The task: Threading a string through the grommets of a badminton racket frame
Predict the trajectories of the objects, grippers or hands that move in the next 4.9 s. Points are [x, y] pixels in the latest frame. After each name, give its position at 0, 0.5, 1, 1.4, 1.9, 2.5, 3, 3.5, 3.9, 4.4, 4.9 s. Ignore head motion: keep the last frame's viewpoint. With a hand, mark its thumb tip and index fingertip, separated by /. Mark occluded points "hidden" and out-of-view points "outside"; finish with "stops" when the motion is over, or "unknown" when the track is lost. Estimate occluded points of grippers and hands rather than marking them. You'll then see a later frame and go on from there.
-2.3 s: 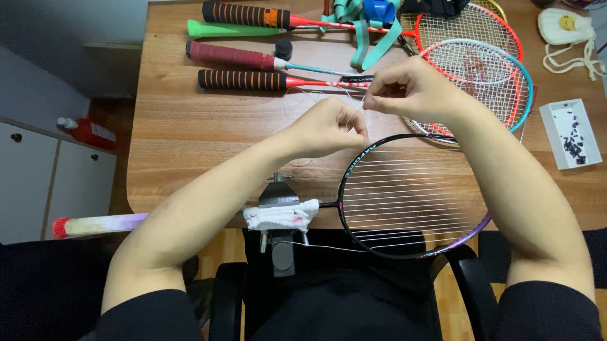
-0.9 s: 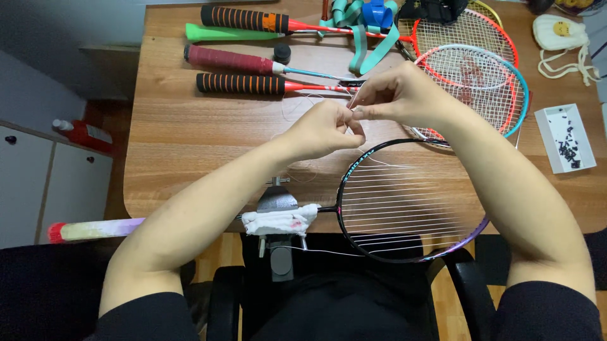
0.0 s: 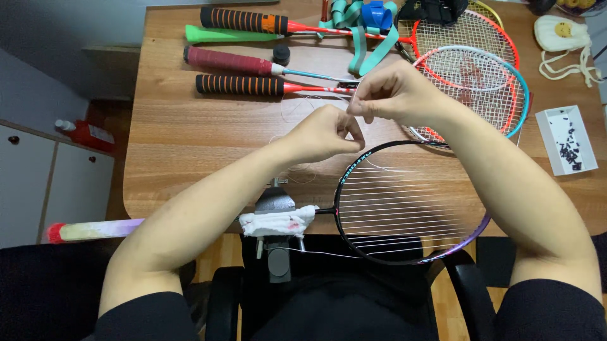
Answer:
thin white racket string: [349, 117] [350, 111] [355, 115] [356, 116] [358, 116] [356, 127] [359, 132] [362, 138] [360, 149] stops
left hand: [358, 147]/[360, 150] [362, 133]/[362, 137] [360, 133]/[359, 137] [358, 132]/[353, 137] [356, 126]/[358, 126] [359, 138]/[354, 135] [356, 141]/[354, 138] [355, 149]/[353, 151] [349, 157]/[349, 157] stops
right hand: [351, 110]/[353, 113] [364, 65]/[374, 86] [360, 102]/[369, 96] [360, 115]/[358, 111] [370, 109]/[364, 109] [364, 126]/[360, 121] [368, 132]/[367, 133] [373, 135]/[371, 139] [373, 145]/[374, 149] [365, 146]/[367, 152] [363, 150]/[368, 153]

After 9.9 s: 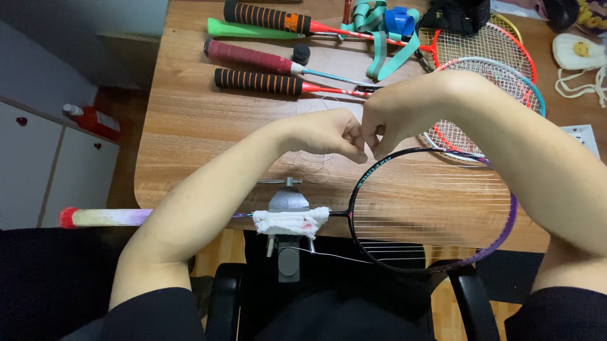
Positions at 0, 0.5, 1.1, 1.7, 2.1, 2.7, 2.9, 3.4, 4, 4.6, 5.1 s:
left hand: [362, 161]/[366, 160] [363, 162]/[365, 162] [361, 162]/[365, 160] [362, 162]/[366, 161] [363, 163]/[351, 158] [363, 160]/[346, 154] [360, 162]/[343, 156] [359, 163]/[344, 158] [358, 164]/[343, 158] [369, 151]/[358, 164] [361, 157]/[343, 163]
right hand: [385, 158]/[386, 156] [377, 160]/[385, 155] [384, 156]/[386, 154] [380, 157]/[383, 155] [382, 151]/[395, 152] [385, 150]/[396, 150] [384, 149]/[395, 149] [381, 151]/[389, 153] [379, 156]/[392, 157] [377, 147]/[383, 153] [387, 146]/[395, 153]

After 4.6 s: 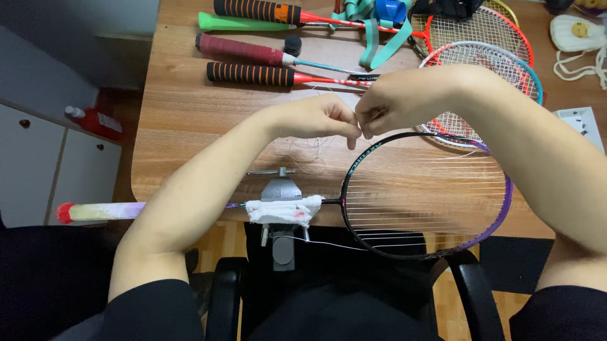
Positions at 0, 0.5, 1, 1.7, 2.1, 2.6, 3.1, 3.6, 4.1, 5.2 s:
thin white racket string: [361, 135] [361, 139] [363, 139] [367, 137] [368, 135] [371, 115] [374, 114] [367, 118] [371, 106] [369, 105]
left hand: [360, 137]/[350, 151] [353, 144]/[335, 150] [357, 137]/[343, 148] [353, 146]/[352, 149] [357, 150]/[359, 155] [375, 119]/[377, 115] [377, 117]/[379, 96] [376, 134]/[372, 117] [375, 136]/[367, 119] [373, 140]/[368, 132]
right hand: [367, 133]/[375, 139] [379, 132]/[386, 138] [375, 141]/[381, 146] [380, 130]/[378, 136] [380, 127]/[376, 133] [371, 110]/[374, 115] [374, 107]/[377, 108] [366, 112]/[369, 98] [370, 88]/[374, 87] [375, 86]/[375, 89]

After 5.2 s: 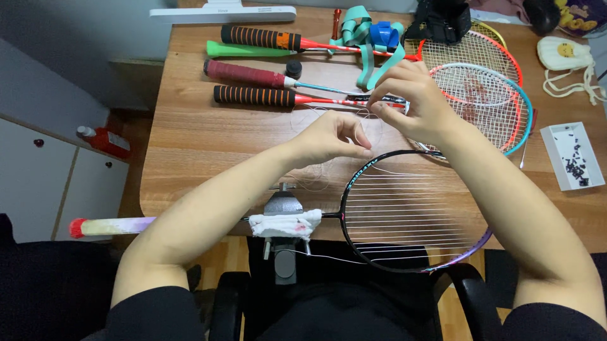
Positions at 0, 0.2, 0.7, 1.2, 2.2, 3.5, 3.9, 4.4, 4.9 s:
left hand: [371, 156]/[366, 149] [369, 159]/[362, 153] [370, 160]/[361, 155] [371, 160]/[362, 156] [367, 160]/[369, 162] [365, 162]/[370, 164] [368, 157]/[368, 159] stops

